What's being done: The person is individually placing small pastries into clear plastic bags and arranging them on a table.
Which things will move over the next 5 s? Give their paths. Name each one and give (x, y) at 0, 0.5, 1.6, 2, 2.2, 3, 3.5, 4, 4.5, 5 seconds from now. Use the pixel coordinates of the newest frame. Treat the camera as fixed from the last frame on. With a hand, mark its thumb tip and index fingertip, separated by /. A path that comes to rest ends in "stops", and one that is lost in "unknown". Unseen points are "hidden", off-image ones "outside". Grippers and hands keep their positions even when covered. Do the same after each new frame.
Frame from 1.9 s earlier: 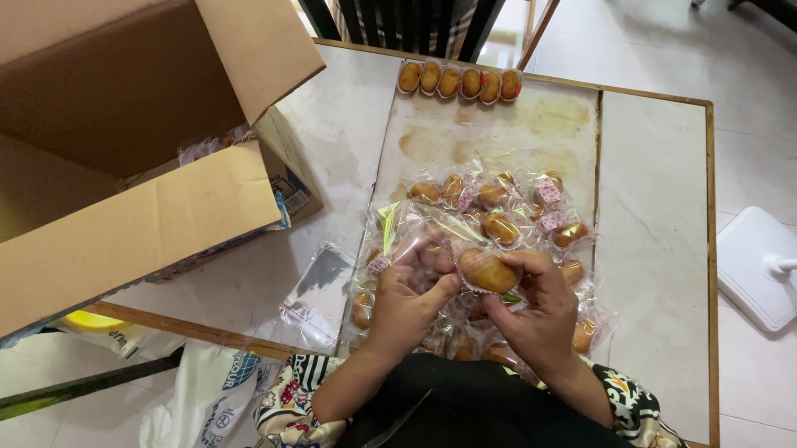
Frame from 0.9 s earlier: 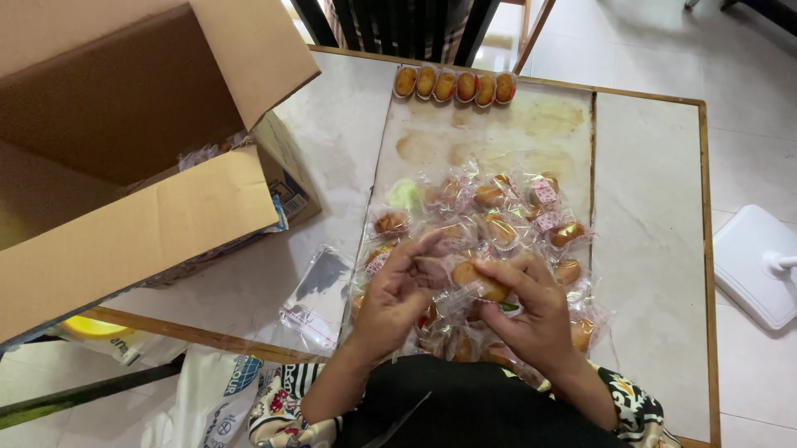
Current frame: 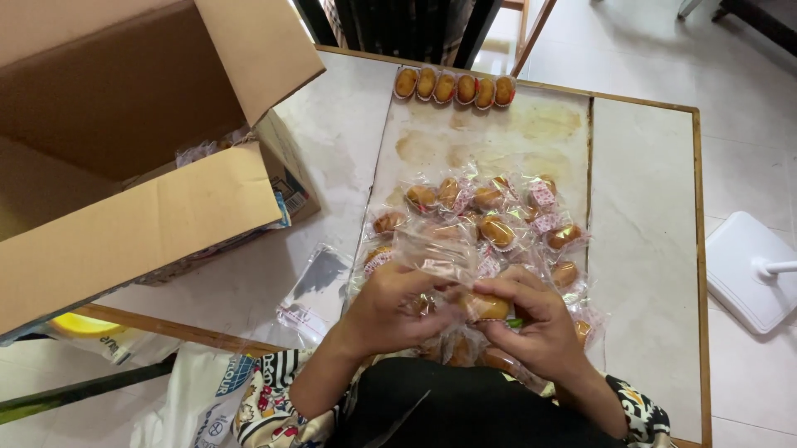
oval pastry in paper cup: (484, 305) (504, 296) (473, 278) (466, 259) (464, 271) (475, 286) (462, 302) (469, 327) (476, 356) (485, 388)
clear plastic bag: (438, 255) (453, 256) (466, 270) (471, 270) (466, 280) (475, 280) (464, 294) (470, 323) (477, 347) (495, 379)
left hand: (460, 306)/(459, 289) (451, 277)/(442, 282) (466, 291)/(470, 274) (466, 303)/(472, 299) (456, 306)/(447, 280) (464, 272)/(453, 272) (452, 281)/(454, 271) (469, 317)/(467, 311) (461, 343)/(467, 331) (480, 383)/(486, 374)
right hand: (480, 320)/(473, 286) (502, 315)/(509, 275) (495, 301)/(503, 270) (517, 294)/(518, 286) (523, 283)/(522, 277) (500, 257)/(503, 250) (487, 282)/(483, 269) (466, 305)/(463, 302) (490, 346)/(490, 332) (577, 343)/(570, 347)

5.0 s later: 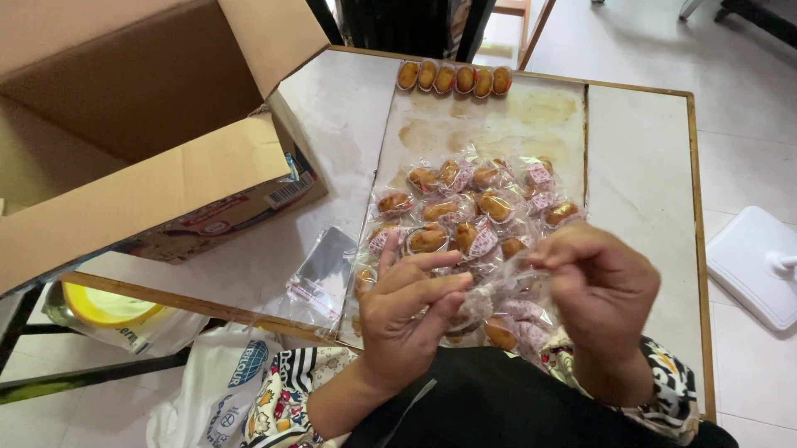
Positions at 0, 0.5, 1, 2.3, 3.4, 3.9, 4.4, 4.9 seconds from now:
oval pastry in paper cup: (471, 311) (486, 308) (519, 303) (522, 213) (521, 179) stops
clear plastic bag: (479, 302) (488, 304) (518, 299) (521, 221) (521, 181) stops
oval pastry in paper cup: (502, 80) (502, 80) (502, 80) (502, 80) (502, 80) (497, 81) (503, 109) (513, 154)
clear plastic bag: hidden hidden hidden (323, 274) (323, 274) (325, 266) (325, 242) (425, 196)
left hand: (462, 293)/(467, 283) (452, 289)/(444, 285) (488, 295)/(510, 258) (482, 276)/(483, 255) (310, 251)/(312, 260) (305, 249)/(301, 237) (335, 222)/(336, 228) (411, 179)/(405, 174)
right hand: (551, 260)/(543, 260) (498, 359)/(481, 241) (546, 259)/(506, 240) (529, 222)/(541, 231) (492, 102)/(515, 96) (483, 88)/(495, 60) (496, 111)/(511, 89) (505, 165)/(513, 138)

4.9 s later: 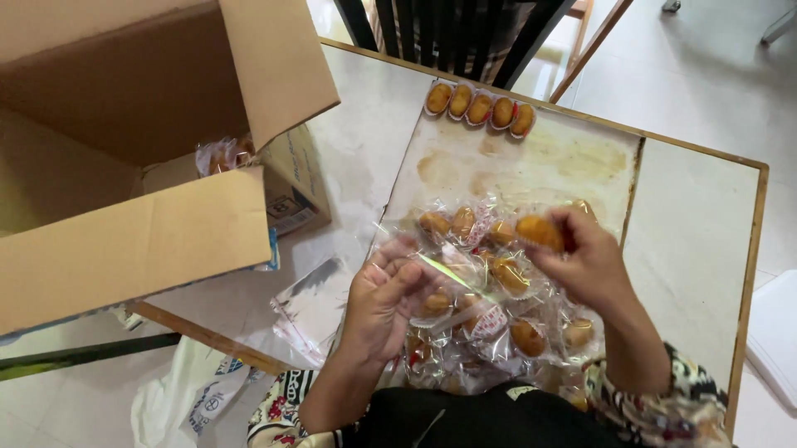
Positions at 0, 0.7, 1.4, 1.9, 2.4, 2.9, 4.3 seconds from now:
oval pastry in paper cup: (539, 231) (494, 355) (480, 355) (462, 338) (471, 354) (476, 370) hidden
clear plastic bag: (430, 268) (427, 316) (467, 344) (473, 347) (475, 351) (482, 360) outside
left hand: (413, 265)/(409, 251) (427, 330)/(415, 325) (482, 391)/(481, 348) (455, 380)/(464, 374) (458, 420)/(450, 336) (441, 390)/(456, 371) outside
right hand: (528, 254)/(543, 222) (482, 392)/(524, 352) (497, 387)/(541, 339) (510, 385)/(509, 356) (497, 390)/(506, 390) (516, 400)/(529, 401) (472, 437)/outside

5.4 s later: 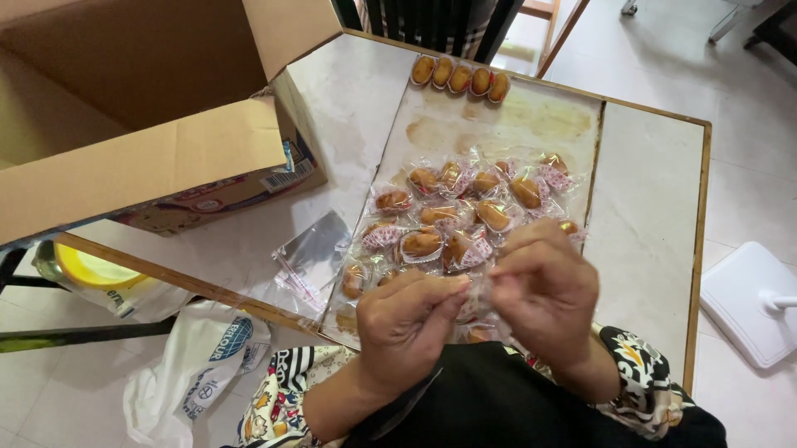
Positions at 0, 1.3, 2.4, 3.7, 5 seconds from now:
oval pastry in paper cup: hidden (443, 280) (480, 279) (461, 267) (464, 189)
clear plastic bag: (477, 301) (456, 277) (482, 273) (461, 265) (466, 191)
clear plastic bag: hidden hidden hidden (307, 259) (314, 243)
left hand: (467, 293)/(467, 282) (412, 270)/(409, 266) (442, 262)/(467, 230) (455, 268)/(454, 235) (313, 247)/(303, 236)
right hand: (474, 283)/(491, 274) (475, 282)/(464, 229) (519, 231)/(510, 215) (522, 266)/(502, 273) (486, 178)/(480, 178)

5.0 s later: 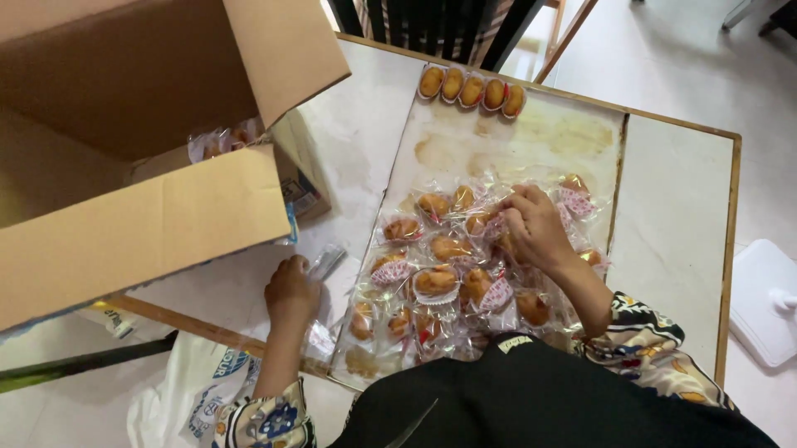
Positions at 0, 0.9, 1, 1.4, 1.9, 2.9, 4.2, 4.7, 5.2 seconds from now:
oval pastry in paper cup: (513, 101) (518, 86) (520, 89) (525, 95) (558, 157) (523, 310) (543, 314) (531, 322) (544, 317)
clear plastic bag: (319, 274) (322, 276) (323, 275) (329, 269) (393, 223) (445, 253) (452, 254) (454, 256) (474, 264)
left hand: (318, 283)/(307, 270) (327, 273)/(325, 272) (327, 276)/(321, 272) (354, 273)/(344, 271) (428, 239)/(405, 222) (494, 282)/(478, 266) (481, 280)/(466, 267) (499, 287)/(480, 274) (516, 312)/(496, 275)
right hand: (505, 212)/(498, 210) (516, 108)/(527, 84) (512, 112)/(535, 81) (524, 109)/(531, 96) (543, 177)/(561, 153) (508, 313)/(520, 290) (525, 315)/(565, 279) (510, 324)/(507, 305) (524, 322)/(549, 300)

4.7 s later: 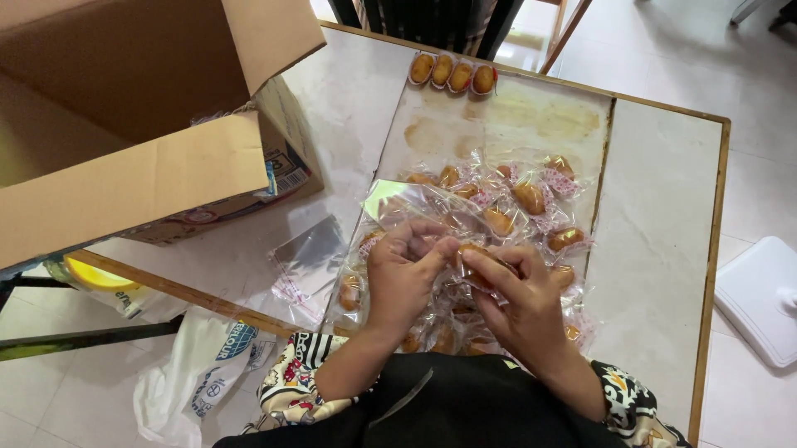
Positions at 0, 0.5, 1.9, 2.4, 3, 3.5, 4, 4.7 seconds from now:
oval pastry in paper cup: (483, 266) (494, 262) (498, 280) (509, 265) (493, 264) (503, 270) (504, 273) (510, 276)
clear plastic bag: (421, 214) (438, 220) (433, 207) (458, 238) (444, 216) (445, 227) (457, 238) (480, 286)
left hand: (460, 241)/(445, 231) (473, 261)/(459, 230) (463, 261)/(450, 222) (494, 283)/(479, 239) (459, 258)/(456, 228) (473, 266)/(475, 253) (469, 275)/(458, 275) (463, 272)/(473, 281)
right hand: (472, 278)/(466, 256) (485, 275)/(506, 251) (498, 294)/(512, 268) (499, 290)/(546, 262) (494, 286)/(513, 267) (497, 290)/(525, 271) (504, 289)/(528, 273) (510, 291)/(533, 279)

